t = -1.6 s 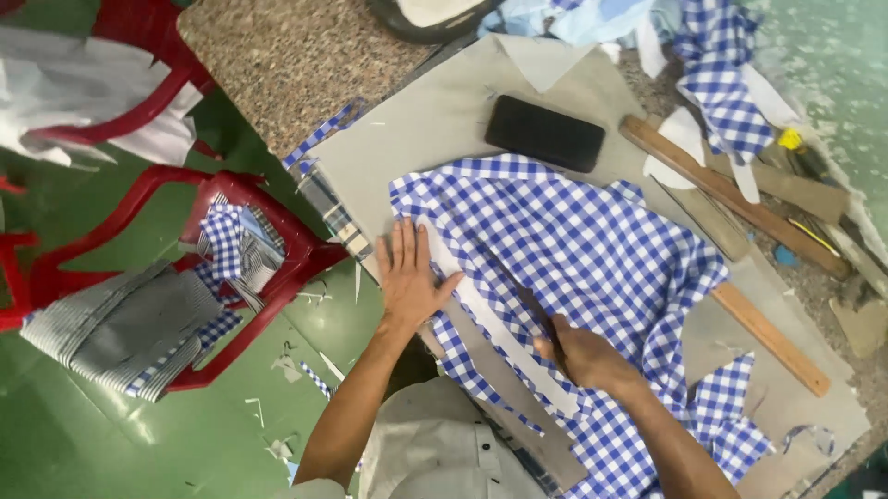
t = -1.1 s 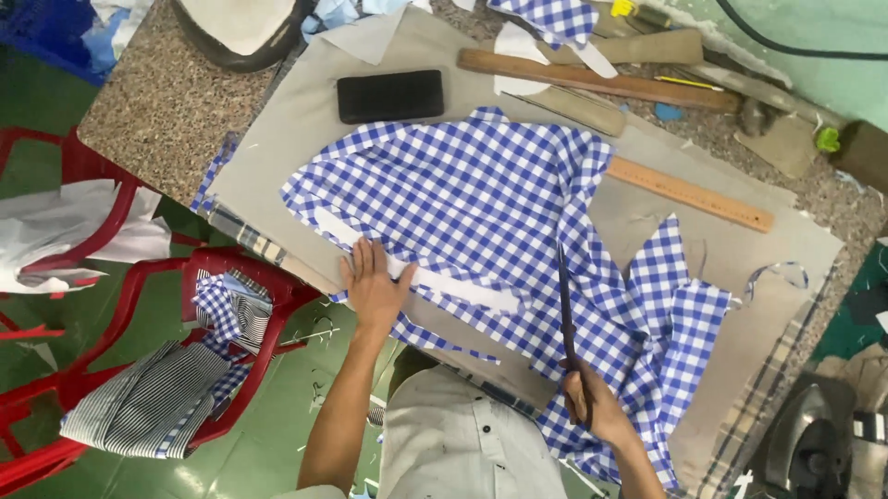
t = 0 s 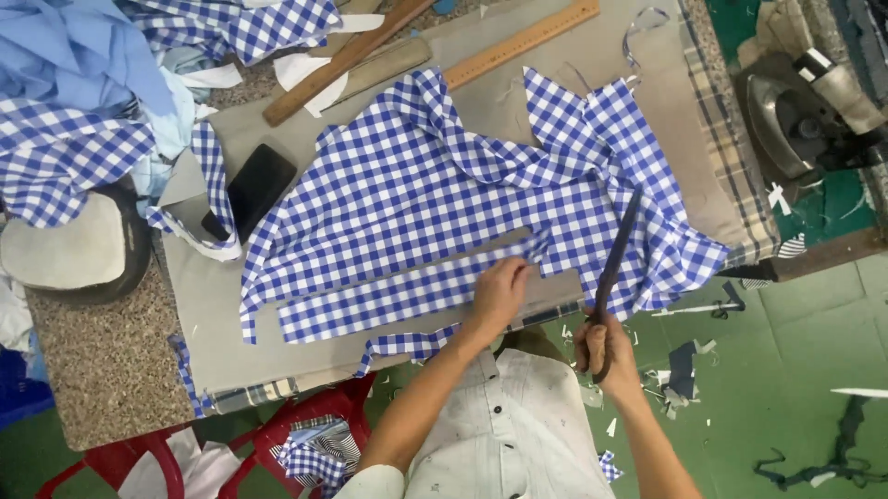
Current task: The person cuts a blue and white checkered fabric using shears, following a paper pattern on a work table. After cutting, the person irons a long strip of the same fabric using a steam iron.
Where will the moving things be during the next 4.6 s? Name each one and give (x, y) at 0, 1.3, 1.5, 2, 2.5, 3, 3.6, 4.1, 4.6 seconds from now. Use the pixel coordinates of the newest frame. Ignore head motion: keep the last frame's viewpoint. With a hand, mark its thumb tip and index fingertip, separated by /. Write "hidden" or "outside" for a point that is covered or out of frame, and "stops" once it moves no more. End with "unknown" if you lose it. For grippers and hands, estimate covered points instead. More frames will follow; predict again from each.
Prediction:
large dark metal shears: (608, 284) (455, 249) (479, 238) (471, 243) (465, 246) (449, 257) (434, 249) (498, 291) (524, 327)
rectangular checkered fabric piece: (405, 292) (426, 316) (410, 322) (378, 313) stops
left hand: (530, 270)/(528, 267) (402, 344)/(395, 324) (365, 340)/(362, 315) (355, 333)/(326, 318) (429, 333)/(388, 312) (391, 338)/(350, 327) (383, 341)/(347, 328) (380, 345)/(339, 330) (467, 303)/(439, 277)
right hand: (596, 321)/(577, 318) (464, 305)/(482, 268) (471, 289)/(492, 266) (471, 288)/(503, 266) (468, 290)/(499, 268) (449, 300)/(483, 270) (456, 296)/(476, 265) (526, 328)/(530, 316) (556, 357)/(566, 360)

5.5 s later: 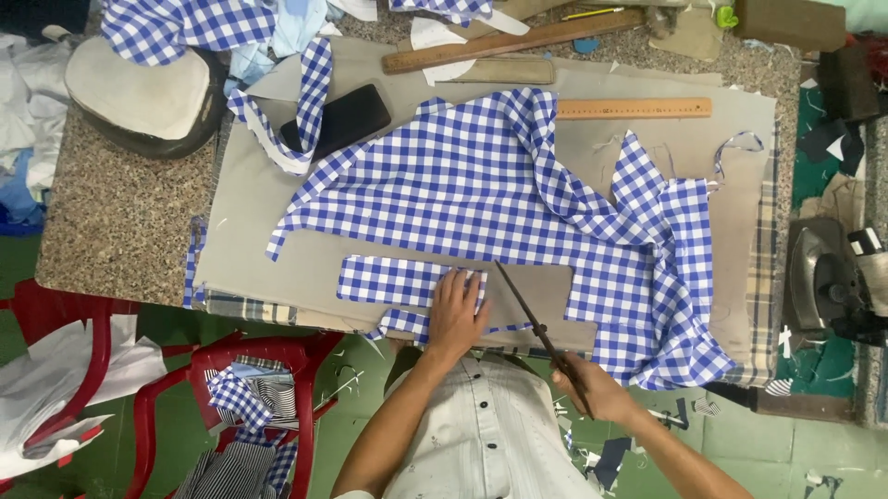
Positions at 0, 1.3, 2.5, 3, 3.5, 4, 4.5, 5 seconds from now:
large dark metal shears: (541, 333) hidden (613, 142) (653, 139) stops
large blue checkered fabric: (506, 194) (506, 194) (514, 199) (471, 218) (388, 291) (304, 299) outside (250, 24)
long checkered strip with white interfacing: (296, 158) (296, 158) (296, 158) (296, 158) (296, 158) (296, 158) (488, 220) (642, 354)
rectangular checkered fabric piece: (412, 283) (261, 428) (241, 393) stops
tapered checkered fabric scrap: (412, 324) (412, 324) (412, 324) (412, 324) (412, 324) (412, 324) (412, 324) (485, 330)
left hand: (486, 300)/(477, 274) (229, 469)/(221, 469) (582, 229)/(582, 206) (465, 276)/(483, 279) (243, 339)/(252, 336) (268, 300)/(278, 290) (138, 100)/(73, 72) (471, 364)/(475, 332)
right hand: (551, 375)/(554, 380) (556, 234)/(580, 220) (655, 198)/(654, 172) (633, 220)/(662, 174) (475, 228)/(498, 192) (321, 200)/(311, 160) (493, 226)/(501, 224) (663, 347)/(677, 342)

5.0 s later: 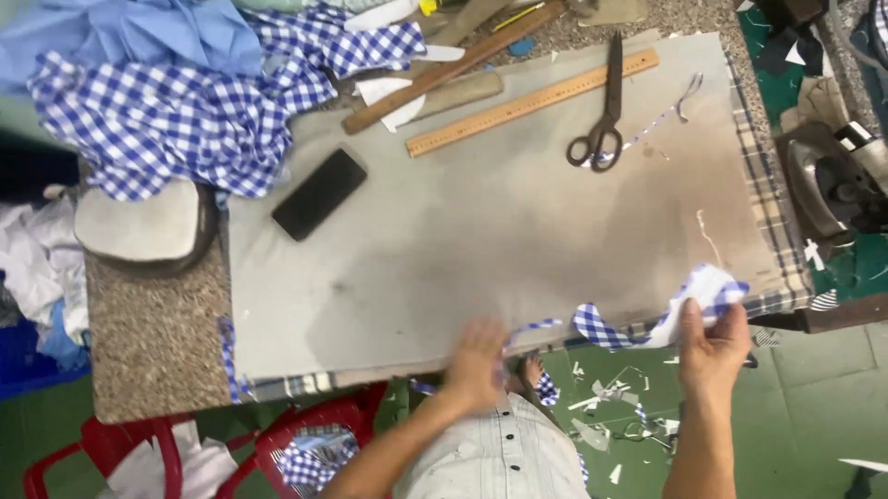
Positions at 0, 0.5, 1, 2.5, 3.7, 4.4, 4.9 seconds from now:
long checkered strip with white interfacing: (666, 316) (499, 354) (427, 296) stops
steam iron: (835, 180) (835, 180) (835, 180) (528, 303) (331, 299) (557, 286) (646, 221)
short dark blue checkered scrap: (228, 355) (228, 355) (228, 355) (228, 355) (368, 444) hidden hidden
left hand: (510, 375)/(503, 343) (439, 311)/(444, 301) (356, 317)/(321, 316) (375, 353)/(349, 335) outside/(390, 459) (475, 341)/(470, 332) (580, 319)/(550, 293)
right hand: (685, 303)/(696, 294) (584, 395)/(563, 353) (664, 274)/(675, 247) (505, 310)/(527, 290) (295, 305)/(319, 279) (532, 298)/(546, 277) (612, 238)/(611, 223)

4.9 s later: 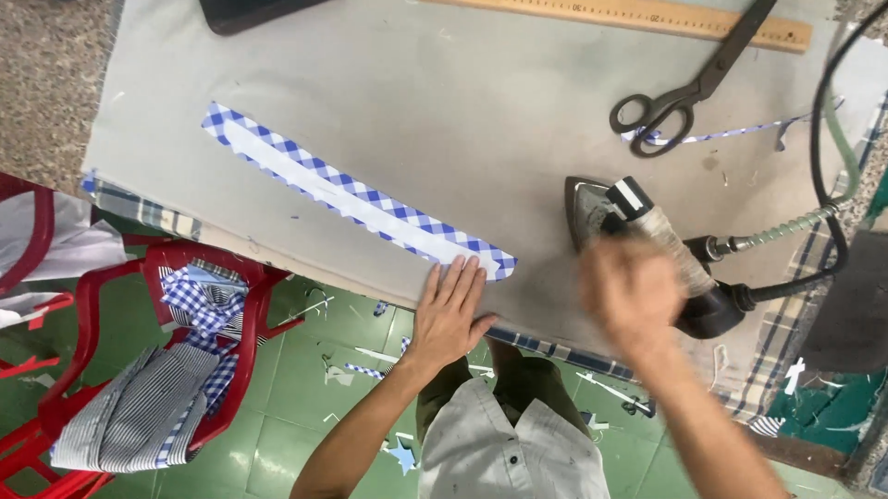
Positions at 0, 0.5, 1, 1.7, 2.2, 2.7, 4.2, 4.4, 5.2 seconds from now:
large dark metal shears: (697, 86) (697, 86) (697, 86) (697, 86) (719, 69) (762, 23) (375, 306) (377, 308) (235, 285)
long checkered strip with white interfacing: (354, 197) (349, 195) (349, 197) (355, 201) (367, 200) (370, 218) (327, 174) stops
left hand: (501, 315)/(486, 268) (475, 274)/(489, 256) (493, 289)/(497, 258) (460, 288)/(461, 258) (367, 203)/(338, 170) (435, 253)/(439, 245) (200, 166)/(180, 136) (200, 166)/(179, 137) (178, 164)/(164, 133)
right hand: (594, 247)/(604, 228) (499, 296)/(492, 264) (602, 263)/(610, 233) (618, 250)/(656, 226) (656, 121)/(702, 96) (709, 74)/(769, 72) (361, 345)/(342, 368) (361, 345)/(344, 365) (227, 326)/(235, 332)

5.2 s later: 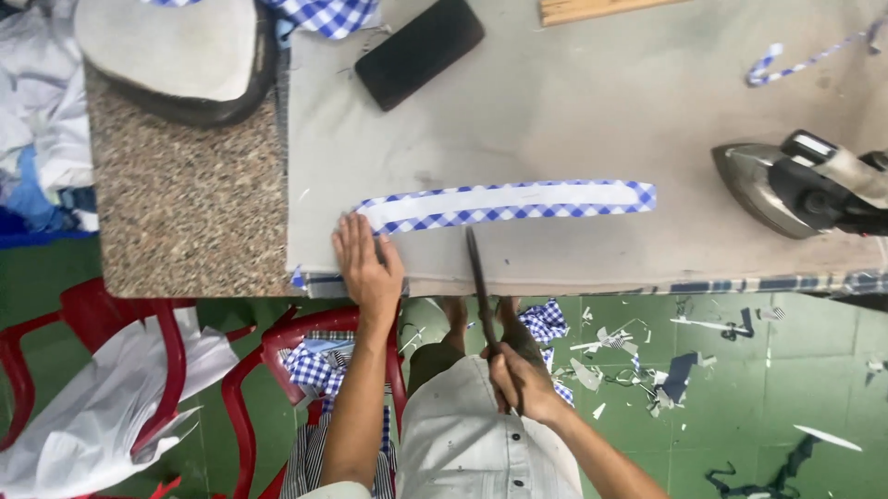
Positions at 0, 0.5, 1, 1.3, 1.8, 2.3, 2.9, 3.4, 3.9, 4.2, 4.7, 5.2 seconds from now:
large dark metal shears: (486, 319) (431, 321) (459, 302) (572, 148) (546, 75) stops
long checkered strip with white interfacing: (506, 202) (506, 202) (506, 202) (506, 202) (490, 216) (548, 251) (540, 216) stops
steam iron: (802, 187) (802, 187) (802, 187) (802, 187) (802, 187) (802, 187) (802, 187) (802, 187) (811, 189) (720, 216) (708, 232) (823, 183)
left hand: (383, 236)/(361, 214) (335, 262)/(330, 235) (337, 262)/(330, 235) (366, 242)/(363, 228) (553, 221)/(546, 189) (559, 198)/(541, 187) (503, 301)/(493, 291) (654, 244)/(626, 211) (644, 270)/(612, 238) (505, 234)/(478, 201) (599, 193)/(585, 146) (666, 237)/(659, 217)
right hand: (494, 356)/(481, 363) (436, 362)/(427, 364) (482, 344)/(459, 334) (565, 199)/(582, 177) (618, 190)/(630, 165) (599, 330)/(593, 293) (818, 216)/(851, 167) (861, 227)/outside (819, 181)/(814, 140) (716, 238)/(730, 208) (693, 246)/(699, 222) (804, 187)/(838, 149)

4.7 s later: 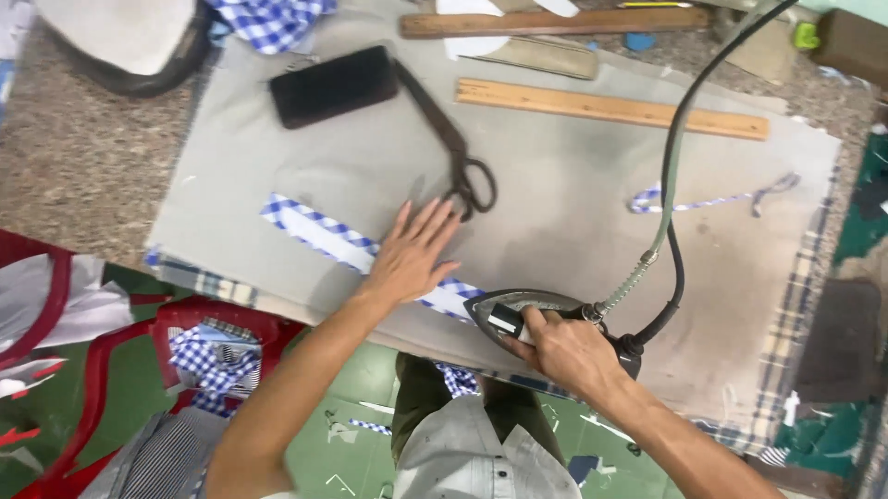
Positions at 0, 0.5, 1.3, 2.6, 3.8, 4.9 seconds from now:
long checkered strip with white interfacing: (382, 263) (382, 263) (399, 276) (397, 268) (390, 268) (398, 266)
steam iron: (548, 333) (662, 319) (669, 327) (605, 336) (578, 312) (585, 314)
left hand: (457, 264)/(455, 218) (512, 326)/(511, 304) (511, 340)/(519, 323) (530, 359)/(528, 329) (502, 336)/(502, 314) (521, 184)/(499, 138)
right hand: (512, 340)/(531, 319) (633, 317)/(663, 290) (529, 353)/(524, 326) (589, 340)/(606, 312) (552, 327)/(572, 301) (546, 341)/(571, 324)

